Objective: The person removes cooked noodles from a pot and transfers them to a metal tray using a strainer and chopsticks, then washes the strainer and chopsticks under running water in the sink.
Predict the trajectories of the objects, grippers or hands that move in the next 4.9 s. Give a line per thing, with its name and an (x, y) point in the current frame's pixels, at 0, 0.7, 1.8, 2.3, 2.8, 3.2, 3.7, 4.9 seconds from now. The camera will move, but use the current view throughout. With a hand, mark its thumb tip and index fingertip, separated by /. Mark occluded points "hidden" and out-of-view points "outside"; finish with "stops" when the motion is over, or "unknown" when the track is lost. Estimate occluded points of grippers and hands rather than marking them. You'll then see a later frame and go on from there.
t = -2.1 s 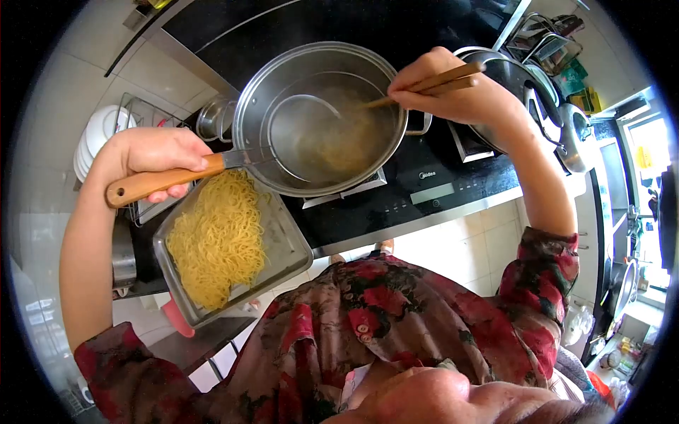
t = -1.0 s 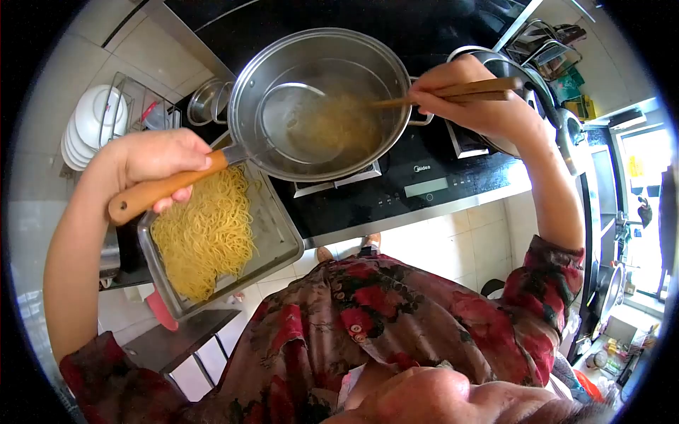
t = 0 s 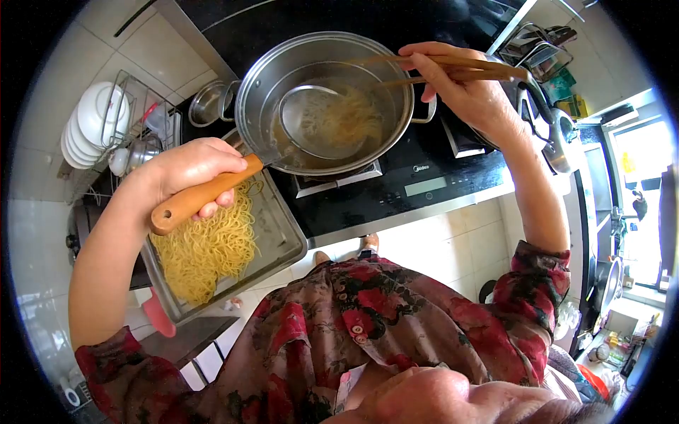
mesh strainer with wooden handle: (304, 129) (297, 125) (308, 129) (329, 123) (310, 105) (291, 105) (275, 92) (110, 284)
pair of long wooden chopsticks: (437, 70) (441, 54) (444, 67) (466, 80) (499, 102) (519, 101) (518, 64) (146, 353)
clump of yellow noodles: (348, 119) (340, 117) (345, 120) (351, 116) (343, 88) (327, 85) (302, 71) (108, 269)
left hand: (244, 162)/(243, 168) (237, 164)/(235, 172) (249, 169)/(249, 179) (294, 188)/(297, 191) (268, 200)/(287, 194) (237, 219)/(265, 202) (226, 248)/(256, 216) (163, 373)/(154, 348)
right hand: (418, 62)/(409, 61) (429, 38)/(426, 52) (467, 31)/(452, 43) (464, 60)/(452, 67) (507, 94)/(487, 84) (534, 96)/(510, 78) (570, 67)/(530, 45) (145, 402)/(122, 342)

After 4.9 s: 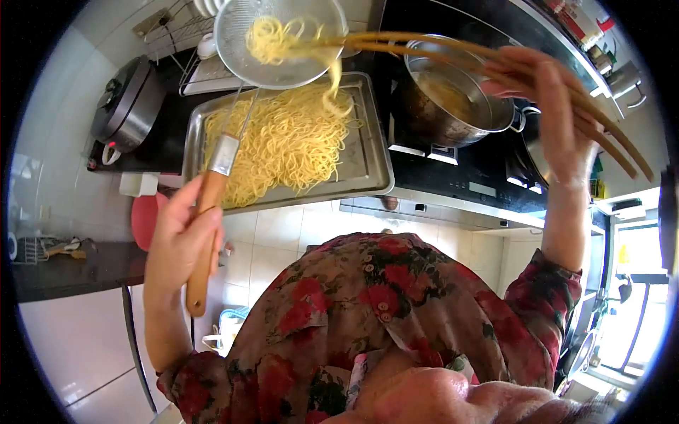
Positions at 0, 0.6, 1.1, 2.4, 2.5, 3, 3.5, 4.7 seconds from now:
mesh strainer with wooden handle: (273, 53) (274, 45) (396, 30) (420, 47) (417, 48) (413, 43) (412, 41) (374, 58)
pair of long wooden chopsticks: (499, 67) (537, 93) (529, 107) (519, 83) (520, 85) (527, 117) (511, 107) (496, 128)
clump of yellow noodles: (284, 41) (281, 109) hidden hidden hidden hidden hidden hidden
left hand: (217, 208)/(219, 175) (231, 201)/(223, 170) (347, 159)/(346, 144) (393, 154)/(388, 145) (392, 156)/(387, 147) (384, 153)/(377, 143) (381, 163)/(374, 150) (319, 182)/(325, 170)
right hand: (546, 72)/(512, 48) (551, 90)/(544, 84) (532, 97)/(523, 97) (531, 64)/(524, 72) (535, 67)/(526, 74) (530, 119)/(526, 117) (511, 109)/(506, 104) (502, 146)/(499, 133)

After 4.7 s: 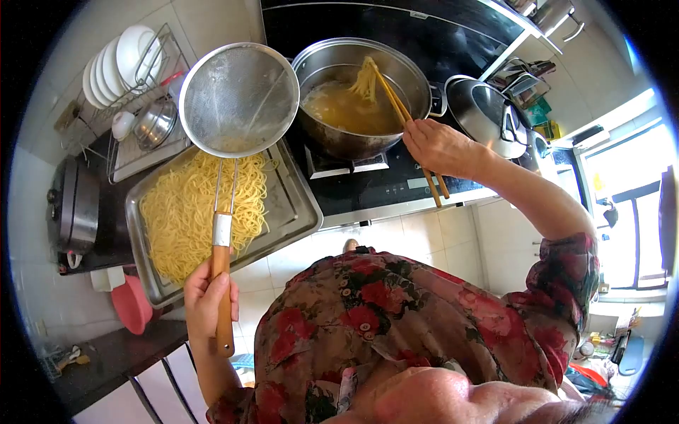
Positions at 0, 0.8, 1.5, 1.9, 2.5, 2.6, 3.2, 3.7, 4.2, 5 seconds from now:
mesh strainer with wooden handle: (237, 113) (287, 95) (336, 81) (338, 76) (315, 59) (307, 59) (276, 63) (285, 62) (280, 54) (303, 50)
pair of long wooden chopsticks: (407, 125) (426, 132) (439, 141) (433, 90) (431, 104) (440, 107) (425, 92) (427, 111) (436, 112) (426, 96)
left hand: (224, 273)/(230, 252) (232, 226)/(244, 223) (293, 128)/(287, 136) (276, 140)/(273, 148) (242, 165)/(251, 167) (232, 175)/(243, 175) (198, 219)/(217, 202) (210, 220)/(228, 203) (202, 222)/(221, 201) (219, 209)/(238, 192)
right hand: (420, 144)/(411, 130) (431, 154)/(428, 138) (438, 155)/(435, 144) (428, 81)/(421, 82) (420, 103)/(412, 98) (433, 107)/(426, 105) (417, 87)/(412, 92) (415, 110)/(417, 111) (421, 112)/(419, 114) (414, 97)/(414, 102)

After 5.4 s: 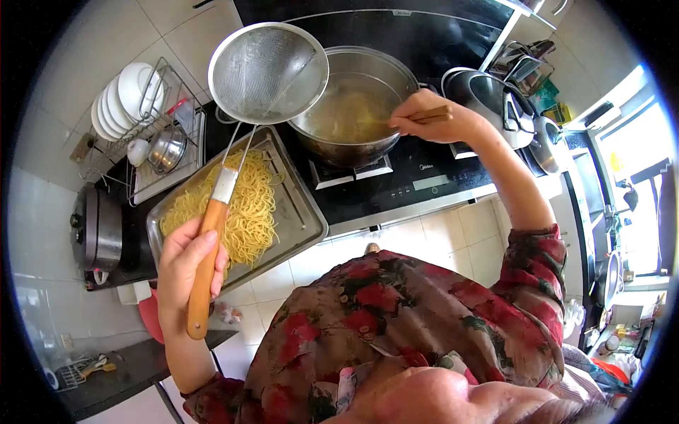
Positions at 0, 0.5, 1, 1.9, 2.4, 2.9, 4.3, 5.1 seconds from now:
mesh strainer with wooden handle: (263, 86) (284, 77) (244, 107) (295, 109) (265, 132) (139, 274) (197, 153) (258, 97)
pair of long wooden chopsticks: (407, 120) (404, 120) (399, 125) (432, 114) (383, 168) (238, 244) (421, 111) (415, 111)
small bunch of yellow noodles: hidden (362, 93) (349, 79) (351, 28) (241, 82) (160, 248) hidden hidden
left hand: (211, 230)/(228, 216) (227, 201)/(239, 196) (203, 249)/(217, 234) (256, 187)/(269, 186) (225, 230)/(246, 227) (178, 350)/(182, 345) (185, 317)/(195, 292) (221, 248)/(234, 230)
right hand: (393, 118)/(395, 122) (407, 128)/(408, 125) (408, 139)/(399, 129) (442, 140)/(432, 120) (404, 200)/(378, 184) (272, 256)/(257, 241) (406, 107)/(403, 111) (407, 111)/(402, 112)

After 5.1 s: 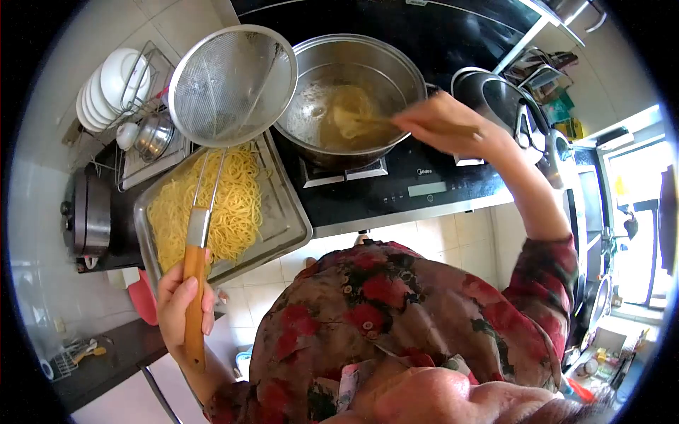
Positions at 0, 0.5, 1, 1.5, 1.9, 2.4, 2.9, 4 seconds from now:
mesh strainer with wooden handle: (230, 101) (206, 107) (205, 105) (226, 97) (299, 80) (328, 110) (345, 112) (345, 107)
pair of long wooden chopsticks: (416, 125) (405, 134) (413, 128) (397, 118) (415, 130) (424, 135) (434, 161) (422, 148)
small bunch of yellow noodles: hidden hidden hidden hidden hidden (373, 79) (359, 113) (363, 107)
left hand: (190, 275)/(204, 251) (165, 280)/(180, 255) (166, 273)/(184, 251) (175, 261)/(192, 241) (225, 178)/(229, 182) (275, 130)/(269, 142) (302, 133)/(301, 146) (295, 119)/(294, 131)
right hand: (407, 124)/(401, 123) (394, 138)/(391, 132) (399, 130)/(398, 127) (386, 120)/(388, 120) (416, 143)/(416, 139) (435, 159)/(422, 145) (449, 194)/(440, 167) (420, 155)/(408, 141)

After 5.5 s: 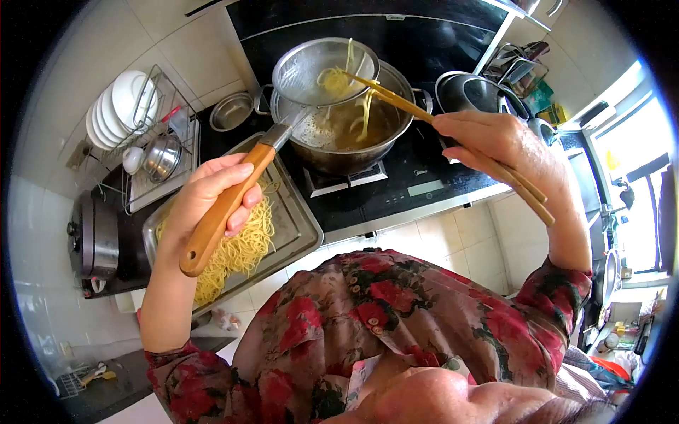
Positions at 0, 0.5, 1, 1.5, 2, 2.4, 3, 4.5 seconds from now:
mesh strainer with wooden handle: (320, 81) (178, 129) (175, 201) (154, 182) (171, 165) (173, 152) (177, 150) (185, 146)
pair of long wooden chopsticks: (454, 131) (367, 150) (292, 172) (403, 125) (428, 104) (410, 107) (391, 103) (393, 104)
small bunch of yellow noodles: (337, 82) (165, 148) (183, 222) hidden hidden hidden hidden hidden
left hand: (248, 162)/(270, 159) (129, 273)/(155, 244) (188, 322)/(171, 304) (196, 299)/(198, 293) (202, 283)/(206, 276) (199, 271)/(201, 262) (197, 267)/(205, 264) (200, 259)/(206, 248)
right hand: (450, 154)/(439, 126) (383, 207)/(367, 141) (318, 183)/(299, 159) (388, 128)/(390, 127) (420, 104)/(417, 104) (403, 109)/(400, 109) (381, 103)/(377, 105) (377, 111)/(377, 110)

